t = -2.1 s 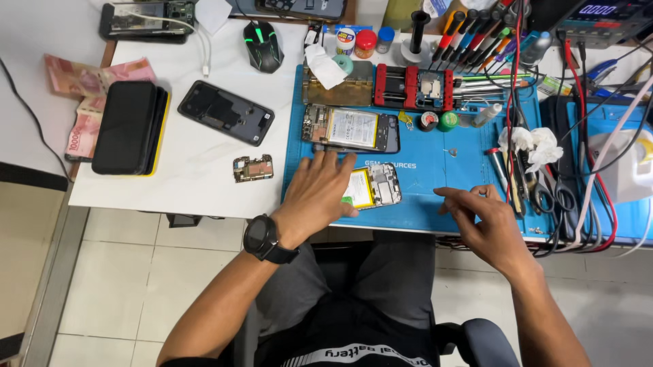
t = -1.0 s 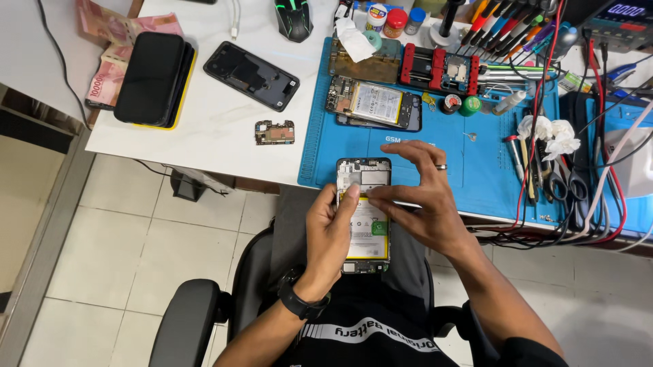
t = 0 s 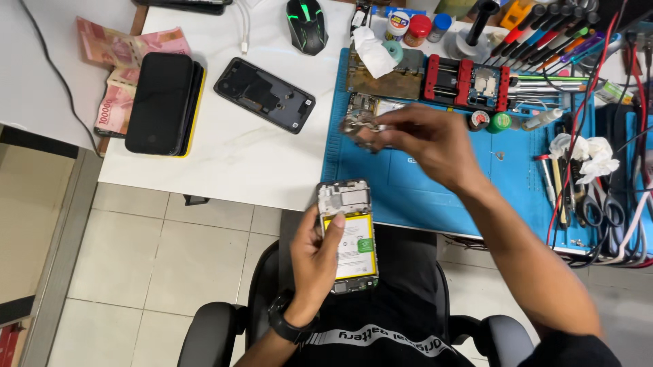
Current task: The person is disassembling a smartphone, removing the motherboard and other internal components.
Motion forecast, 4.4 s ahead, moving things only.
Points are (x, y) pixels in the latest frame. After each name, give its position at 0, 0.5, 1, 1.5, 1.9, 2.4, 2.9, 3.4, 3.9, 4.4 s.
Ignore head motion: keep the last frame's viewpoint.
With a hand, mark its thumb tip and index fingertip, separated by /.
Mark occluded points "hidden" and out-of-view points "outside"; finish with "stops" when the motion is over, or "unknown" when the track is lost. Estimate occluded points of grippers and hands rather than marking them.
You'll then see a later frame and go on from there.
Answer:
open phone chassis with yellow-edged battery: (349, 236) (426, 192) (431, 199) (428, 212) (413, 214) (396, 211) (392, 203) (399, 209) stops
phone motherboard with copper shielding: (362, 131) (453, 130) (446, 149) (440, 172) (428, 206) (430, 160) (471, 152) (457, 178) (435, 180) (430, 169)
left hand: (340, 221)/(339, 201) (435, 170)/(423, 135) (436, 184)/(422, 141) (431, 200)/(416, 158) (409, 211)/(389, 164) (403, 192)/(390, 158) (409, 176)/(380, 154) (442, 207)/(471, 149) (438, 148)/(456, 166) (444, 134)/(447, 161)
right hand: (380, 138)/(377, 123) (463, 130)/(475, 116) (462, 140)/(471, 129) (459, 164)/(465, 155) (462, 237)/(457, 224) (453, 165)/(459, 159) (472, 179)/(472, 189) (444, 204)/(461, 214) (476, 176)/(482, 151) (467, 157)/(480, 155)

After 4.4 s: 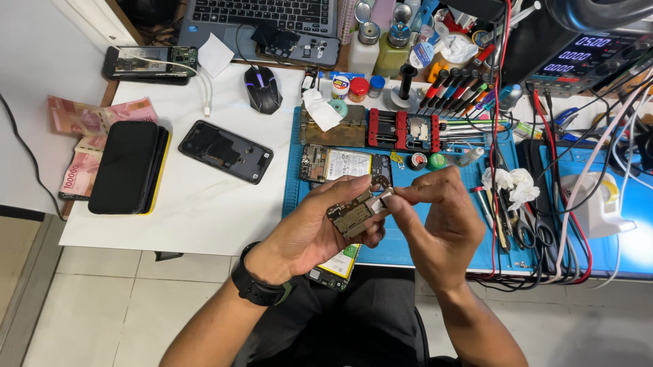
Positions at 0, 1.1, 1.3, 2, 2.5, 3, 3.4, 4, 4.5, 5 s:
phone motherboard with copper shielding: (359, 211) (370, 206) (370, 199) (358, 204) (367, 198) (341, 180) (358, 185) (359, 192) (352, 202) (354, 206)
left hand: (367, 180)/(374, 202) (322, 168)/(397, 178) (327, 210)/(401, 155) (337, 228)/(376, 146) (350, 226)/(371, 147) (306, 188)/(363, 143) (322, 187)/(381, 144) (322, 196)/(373, 154) (321, 206)/(358, 166) (320, 206)/(356, 172)
right hand: (391, 198)/(401, 196) (387, 237)/(401, 180) (386, 228)/(401, 173) (397, 203)/(389, 197) (392, 199)/(401, 202) (442, 204)/(441, 205) (450, 212)/(446, 208) (439, 211)/(439, 200) (374, 193)/(375, 167) (385, 191)/(375, 176)

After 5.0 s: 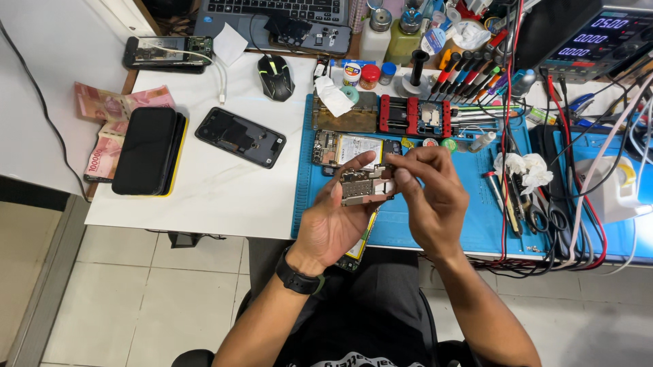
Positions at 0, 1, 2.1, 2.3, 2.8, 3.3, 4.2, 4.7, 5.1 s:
phone motherboard with copper shielding: (368, 185) (235, 230) (246, 239) (275, 232) (380, 221) (392, 228) (398, 234) (399, 237) (395, 224)
left hand: (336, 184)/(370, 153) (209, 240)/(233, 211) (272, 246)/(209, 231) (294, 241)/(252, 214) (367, 227)/(358, 200) (387, 223)/(377, 182) (396, 223)/(399, 187) (399, 228)/(407, 190) (408, 237)/(400, 198)
right hand: (399, 170)/(390, 155) (284, 154)/(278, 143) (261, 148)/(262, 151) (277, 147)/(279, 145) (392, 207)/(392, 203) (411, 220)/(410, 219) (422, 228)/(414, 223) (420, 236)/(416, 235) (426, 226)/(422, 222)

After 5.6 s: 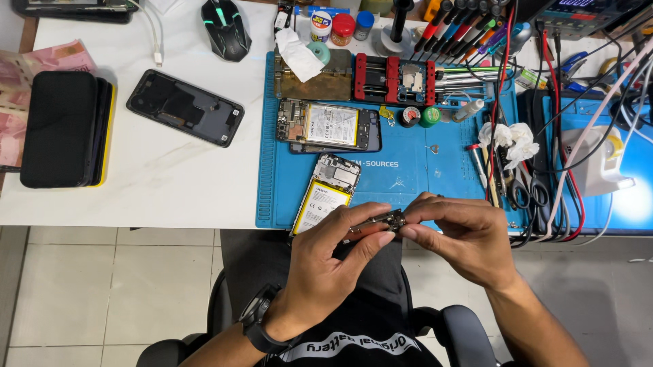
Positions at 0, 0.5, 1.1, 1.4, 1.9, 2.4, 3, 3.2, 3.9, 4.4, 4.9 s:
phone motherboard with copper shielding: (372, 224) (375, 227) (390, 239) (389, 240) (358, 237) (357, 226) (302, 202) (303, 204) (264, 226) (175, 212) (188, 212)
left hand: (387, 239)/(385, 208) (387, 238)/(388, 212) (384, 247)/(394, 226) (385, 248)/(393, 226) (375, 245)/(378, 214) (348, 236)/(352, 209) (307, 217)/(306, 205) (303, 218)/(302, 209) (221, 237)/(280, 215) (139, 226)/(196, 198) (154, 225)/(199, 201)
right hand: (404, 235)/(404, 222) (404, 235)/(404, 225) (402, 246)/(405, 234) (402, 247)/(405, 238) (398, 239)/(391, 230) (382, 219)/(385, 221) (330, 206)/(331, 202) (331, 204)/(330, 202) (290, 208)/(290, 204) (232, 110)/(223, 96) (224, 109)/(223, 110)

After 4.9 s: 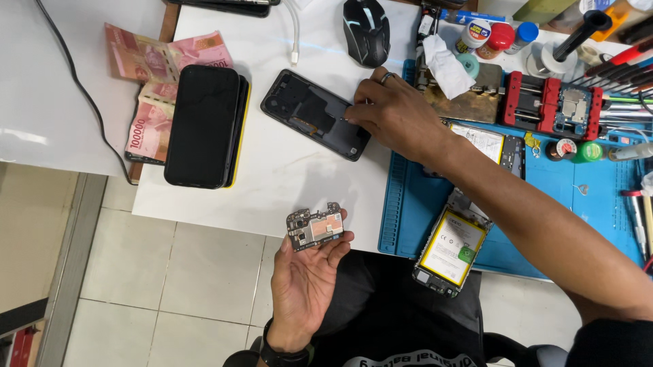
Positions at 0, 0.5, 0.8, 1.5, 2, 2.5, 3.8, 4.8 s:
phone motherboard with copper shielding: (315, 226) (399, 233) (463, 258) (499, 302) (512, 314) (518, 315) (503, 295) (510, 296)
tiny black camera module: hidden (457, 205) (501, 248) (554, 323) (552, 320) (554, 322) (520, 298) (543, 292)
left hand: (287, 238)/(321, 213) (364, 240)/(383, 260) (474, 283)/(470, 264) (504, 314)/(506, 308) (523, 331)/(518, 324) (532, 332)/(528, 323) (523, 311)/(513, 301) (532, 310)/(517, 300)
right hand: (352, 116)/(350, 117) (466, 211)/(459, 201) (511, 254)/(503, 248) (591, 344)/(567, 328) (566, 343)/(558, 335) (568, 345)/(559, 337) (522, 314)/(522, 305) (554, 298)/(546, 278)

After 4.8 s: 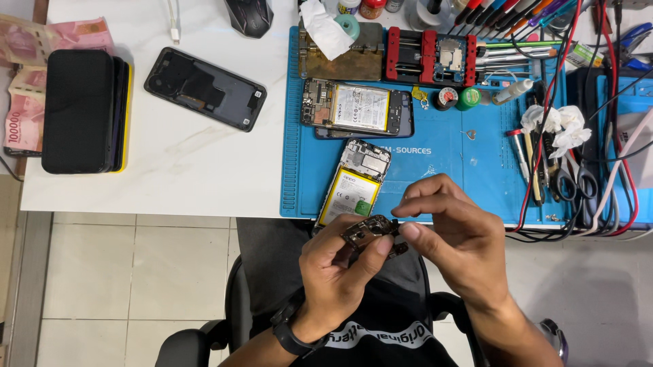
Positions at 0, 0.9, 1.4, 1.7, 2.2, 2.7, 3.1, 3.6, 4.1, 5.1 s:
phone motherboard with copper shielding: (371, 233) (372, 230) (366, 218) (366, 215) (361, 213) (331, 214) (349, 201) (358, 208) (360, 206) (391, 261)
tiny black camera module: (395, 224) (392, 220) (388, 212) (389, 209) (382, 206) hidden hidden hidden hidden (413, 241)
left hand: (386, 242)/(381, 237) (386, 236)/(380, 240) (378, 222)/(371, 226) (380, 219)/(373, 225) (372, 218)/(371, 218) (340, 213)/(339, 210) (352, 199)/(353, 196) (364, 204)/(359, 196) (364, 212)/(369, 207) (386, 253)/(391, 251)
right hand: (402, 228)/(398, 212) (396, 221)/(398, 208) (407, 192)/(396, 184) (396, 201)/(390, 188) (393, 185)/(378, 180) (443, 178)/(440, 174) (425, 215)/(424, 209) (450, 171)/(449, 165) (429, 184)/(433, 188) (421, 245)/(416, 234)

